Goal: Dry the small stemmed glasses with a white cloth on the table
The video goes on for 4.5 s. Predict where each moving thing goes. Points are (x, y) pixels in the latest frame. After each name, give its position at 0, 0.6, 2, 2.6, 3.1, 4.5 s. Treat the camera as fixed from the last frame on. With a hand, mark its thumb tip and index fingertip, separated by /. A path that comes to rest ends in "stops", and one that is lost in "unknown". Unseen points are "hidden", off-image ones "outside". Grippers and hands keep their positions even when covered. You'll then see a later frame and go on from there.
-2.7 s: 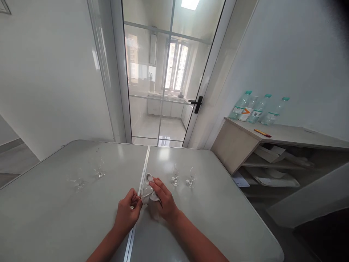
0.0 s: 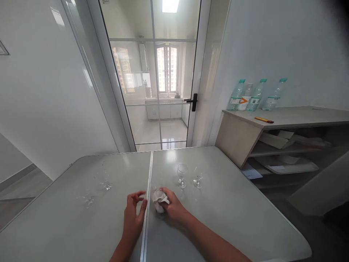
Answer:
white cloth: (160, 200) (155, 209) (156, 222) (152, 206) (153, 217) (157, 204)
small clear stemmed glass: (154, 198) (148, 199) (150, 205) (143, 201) (146, 205) (145, 199)
left hand: (147, 200)/(144, 197) (146, 199)/(140, 188) (147, 212)/(146, 194) (142, 206)/(139, 192) (141, 205)/(140, 189) (144, 204)/(139, 188)
right hand: (156, 204)/(156, 194) (153, 215)/(150, 199) (156, 219)/(153, 216) (153, 211)/(149, 208) (150, 219)/(154, 216) (155, 204)/(154, 200)

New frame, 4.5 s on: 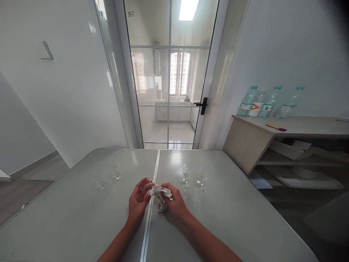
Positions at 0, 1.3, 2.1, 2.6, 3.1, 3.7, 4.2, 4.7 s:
white cloth: (161, 195) (163, 198) (161, 194) (163, 206) (164, 205) (167, 200) (159, 200) (169, 187)
small clear stemmed glass: (151, 189) (156, 200) (148, 195) (157, 201) (156, 200) (150, 195) (153, 196) (149, 193)
left hand: (150, 193)/(146, 180) (158, 208)/(155, 191) (152, 201)/(145, 187) (157, 207)/(153, 191) (157, 207)/(153, 191) (152, 201)/(145, 186) (152, 202)/(148, 186) (152, 198)/(145, 186)
right hand: (160, 194)/(159, 191) (169, 182)/(164, 191) (171, 181)/(162, 190) (159, 200)/(162, 199) (159, 197)/(163, 197) (163, 189)/(167, 196) (161, 205)/(159, 205) (168, 189)/(164, 189)

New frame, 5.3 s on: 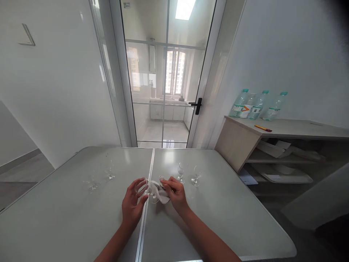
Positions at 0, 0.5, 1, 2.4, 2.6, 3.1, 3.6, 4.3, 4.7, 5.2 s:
white cloth: (159, 192) (155, 196) (172, 190) (209, 195) (208, 190) (213, 185) (225, 206) (171, 203) (171, 203) (187, 185)
small clear stemmed glass: (144, 189) (149, 193) (145, 189) (210, 185) (211, 182) (214, 177) stops
small clear stemmed glass: (92, 183) (92, 183) (92, 183) (92, 183) (92, 183) (94, 178) (92, 180) (159, 189) (152, 180) (156, 186)
left hand: (146, 194)/(139, 181) (149, 199)/(146, 182) (147, 194)/(140, 180) (97, 183)/(85, 175) (108, 176)/(83, 171) (99, 177)/(89, 176) (98, 176)/(88, 172) (156, 194)/(160, 182) (151, 185)/(152, 175) (156, 191)/(158, 178)
right hand: (164, 186)/(159, 184) (152, 201)/(150, 199) (168, 190)/(166, 186) (207, 192)/(207, 196) (208, 188)/(208, 191) (210, 182)/(210, 183) (221, 197)/(225, 195) (168, 179)/(171, 190) (180, 189)/(181, 199) (197, 178)/(198, 191)

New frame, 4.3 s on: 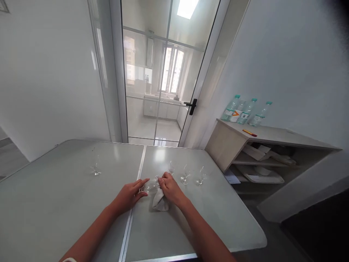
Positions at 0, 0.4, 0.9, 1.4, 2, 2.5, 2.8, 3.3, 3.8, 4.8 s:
white cloth: (160, 199) (160, 200) (177, 183) (160, 187) (167, 197) (161, 192) (161, 193) (166, 194) (163, 196) (161, 197)
small clear stemmed glass: (149, 186) (142, 177) (146, 183) (151, 191) (152, 206) (153, 197) (154, 197) (154, 203) (154, 194) (155, 197)
left hand: (146, 191)/(150, 179) (141, 182)/(142, 172) (146, 188)/(148, 175) (151, 197)/(155, 184) (152, 208)/(155, 211) (154, 202)/(158, 189) (153, 200)/(157, 187) (155, 199)/(156, 206) (153, 199)/(157, 187) (154, 203)/(159, 192)
right hand: (159, 176)/(161, 187) (170, 186)/(170, 196) (187, 176)/(187, 188) (159, 198)/(159, 193) (166, 216)/(153, 209) (160, 202)/(155, 186) (162, 193)/(157, 184) (161, 213)/(154, 193) (170, 197)/(164, 177) (161, 200)/(160, 183)

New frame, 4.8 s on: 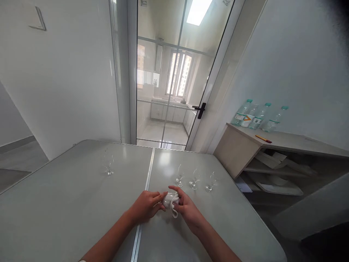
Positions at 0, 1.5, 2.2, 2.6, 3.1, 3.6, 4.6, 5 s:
white cloth: (172, 201) (181, 187) (174, 208) (173, 206) (175, 201) (181, 200) (182, 199) (184, 202)
small clear stemmed glass: (167, 200) (166, 193) (168, 208) (168, 205) (170, 204) (174, 203) (172, 209) (173, 204)
left hand: (164, 206)/(169, 196) (165, 198)/(166, 185) (168, 206)/(163, 215) (166, 205)/(164, 212) (170, 210)/(165, 215) (170, 210)/(172, 199) (168, 212)/(174, 199) (169, 211)/(172, 195)
right hand: (172, 204)/(170, 187) (182, 191)/(182, 189) (173, 215)/(169, 204) (172, 211)/(167, 196) (176, 199)/(172, 194) (184, 202)/(184, 189) (175, 204)/(181, 195) (189, 200)/(181, 197)

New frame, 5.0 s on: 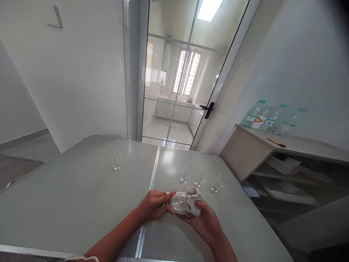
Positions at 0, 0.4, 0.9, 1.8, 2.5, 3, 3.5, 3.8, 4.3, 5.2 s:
white cloth: (189, 202) (181, 202) (188, 199) (183, 203) (183, 201) (179, 189) (186, 211) (187, 209) (200, 189) (175, 188)
small clear stemmed glass: (178, 203) (180, 212) (182, 206) (178, 210) (175, 201) (172, 191) (178, 200) (175, 204) (176, 195) (172, 187)
left hand: (173, 209)/(177, 193) (175, 216)/(183, 206) (177, 212)/(181, 198) (176, 210)/(171, 213) (172, 202)/(169, 198) (170, 196)/(165, 195) (176, 205)/(167, 200) (174, 198)/(166, 204) (173, 201)/(166, 198) (170, 188)/(165, 194)
right hand: (195, 200)/(186, 197) (177, 211)/(180, 203) (191, 205)/(186, 202) (183, 206)/(177, 205) (185, 198)/(182, 197) (183, 202)/(180, 185) (186, 210)/(176, 193) (181, 216)/(180, 185) (196, 189)/(197, 183) (173, 193)/(182, 178)

